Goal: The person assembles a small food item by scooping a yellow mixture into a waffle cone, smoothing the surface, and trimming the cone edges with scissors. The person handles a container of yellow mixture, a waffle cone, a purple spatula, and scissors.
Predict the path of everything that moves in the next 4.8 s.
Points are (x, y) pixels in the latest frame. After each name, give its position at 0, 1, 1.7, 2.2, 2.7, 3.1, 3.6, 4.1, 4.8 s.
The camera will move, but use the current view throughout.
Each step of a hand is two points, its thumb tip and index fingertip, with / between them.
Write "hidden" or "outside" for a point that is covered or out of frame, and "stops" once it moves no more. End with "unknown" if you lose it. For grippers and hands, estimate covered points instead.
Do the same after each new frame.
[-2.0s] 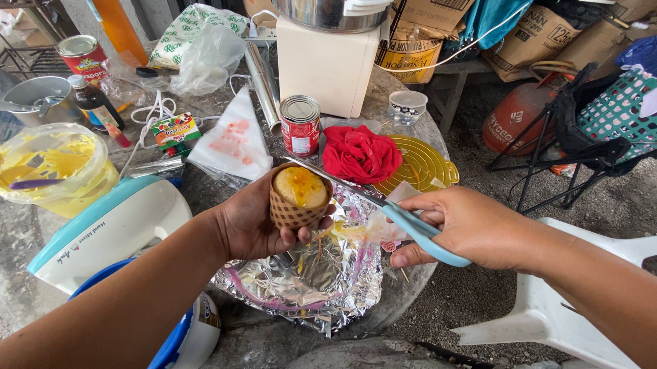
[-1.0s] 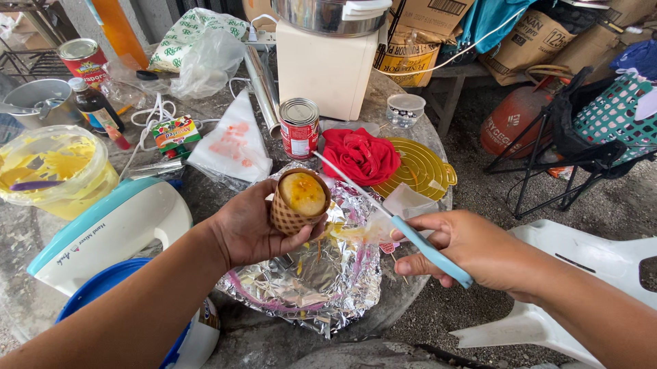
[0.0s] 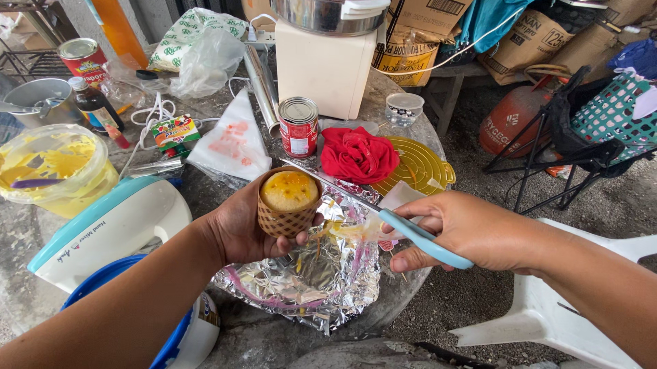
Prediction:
cupcake in waffle-pattern cup: (288, 202) (287, 216) (288, 173) (293, 174) (304, 187) (302, 192) (297, 197) (301, 198) (288, 177)
light blue scissors: (386, 214) (389, 227) (397, 238) (394, 200) (388, 196) (397, 205) (397, 207) (393, 211) (417, 195)
left hand: (282, 168)/(318, 195) (301, 193)/(318, 240) (264, 165)/(306, 159) (269, 165)/(312, 169) (286, 165)/(326, 179) (294, 167)/(331, 186) (290, 170)/(326, 195) (292, 168)/(329, 194) (271, 165)/(304, 166)
right hand: (396, 267)/(378, 233) (398, 290)/(380, 249) (389, 273)/(392, 262) (389, 251)/(385, 213) (387, 246)/(383, 207) (401, 260)/(388, 222) (401, 259)/(395, 226) (397, 264)/(385, 227) (403, 228)/(403, 215)

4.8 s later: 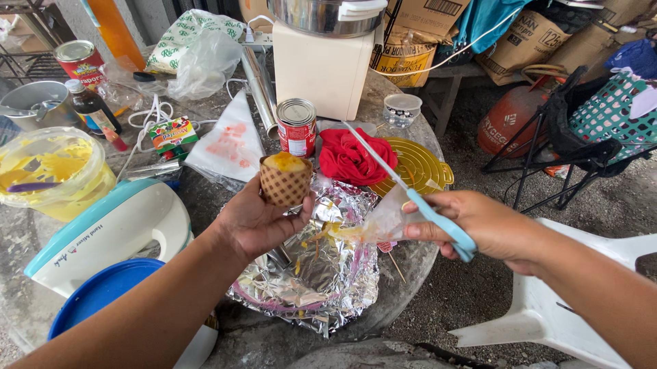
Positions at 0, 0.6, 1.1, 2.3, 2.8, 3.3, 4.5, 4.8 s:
cupcake in waffle-pattern cup: (285, 179) (284, 156) (276, 138) (266, 171) (272, 197) (268, 200) (251, 177) (253, 179)
light blue scissors: (413, 195) (379, 193) (378, 194) (439, 193) (439, 175) (421, 174) stops
red cloth: (355, 157) (355, 157) (355, 157) (355, 157) (355, 157) (355, 157) (368, 172) (377, 172)
left hand: (268, 167)/(301, 168) (258, 133)/(300, 144) (285, 145)/(293, 130) (293, 185)/(268, 160) (297, 206)/(276, 192) (296, 217)/(253, 199) (278, 182)/(259, 173) (280, 189)/(254, 172)
right hand: (400, 228)/(400, 215) (364, 222)/(364, 214) (365, 227)/(363, 216) (420, 220)/(439, 203) (421, 185)/(435, 187) (358, 167)/(368, 123) (373, 167)/(373, 159) (365, 164)/(373, 152)

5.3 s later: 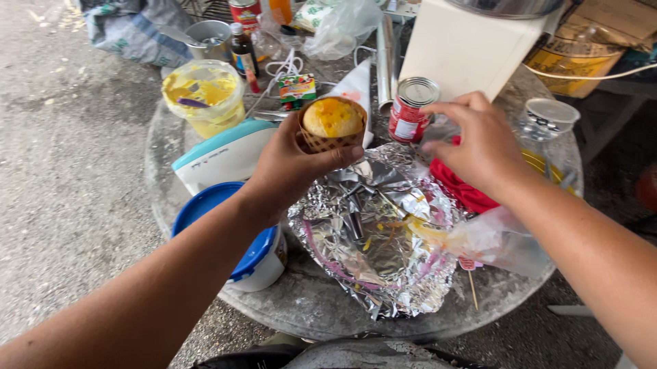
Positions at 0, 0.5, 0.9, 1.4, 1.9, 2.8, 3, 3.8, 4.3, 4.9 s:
cupcake in waffle-pattern cup: (333, 125) (126, 102) (124, 100) (105, 85) (118, 79) (126, 46) (148, 42) (160, 40) (163, 46) (127, 28)
purple spatula: (192, 103) (192, 103) (192, 103) (218, 84) (195, 95) (208, 59) (176, 12) (155, 5) (121, 4) (188, 14)
left hand: (358, 151)/(337, 113) (154, 127)/(139, 86) (141, 125)/(121, 89) (118, 110)/(103, 71) (123, 103)/(120, 66) (128, 71)/(138, 38) (149, 69)/(155, 30) (163, 67)/(159, 27) (164, 77)/(156, 28) (143, 55)/(128, 9)
right hand: (429, 138)/(436, 133) (318, 121)/(347, 127) (238, 76)/(264, 53) (267, 90)/(277, 93) (239, 102)/(259, 105) (265, 93)/(259, 116) (249, 53)/(255, 75) (231, 49)/(246, 51) (203, 38)/(217, 41) (254, 58)/(260, 81)

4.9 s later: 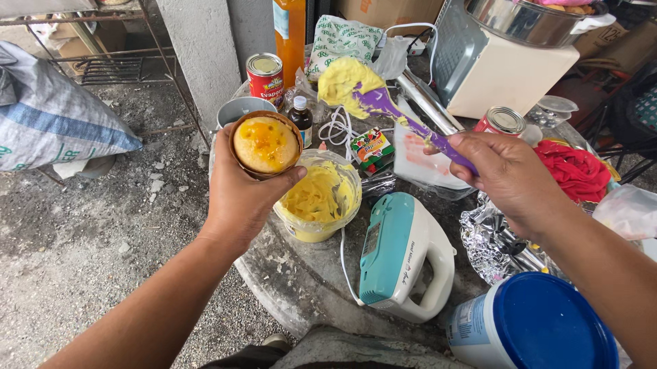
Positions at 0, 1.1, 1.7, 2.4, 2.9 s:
cupcake in waffle-pattern cup: (266, 146) (261, 159) (256, 158) (430, 158) (441, 183)
purple spatula: (402, 118) (387, 157) (351, 204) hidden hidden
left hand: (303, 170)/(254, 122) (285, 185)/(239, 145) (293, 178)/(251, 145) (437, 210)/(424, 142) (420, 224)/(393, 176)
right hand: (456, 141)/(440, 158) (434, 176)/(420, 195) (371, 210)/(378, 185) (437, 198)/(424, 142) (442, 206)/(444, 168)

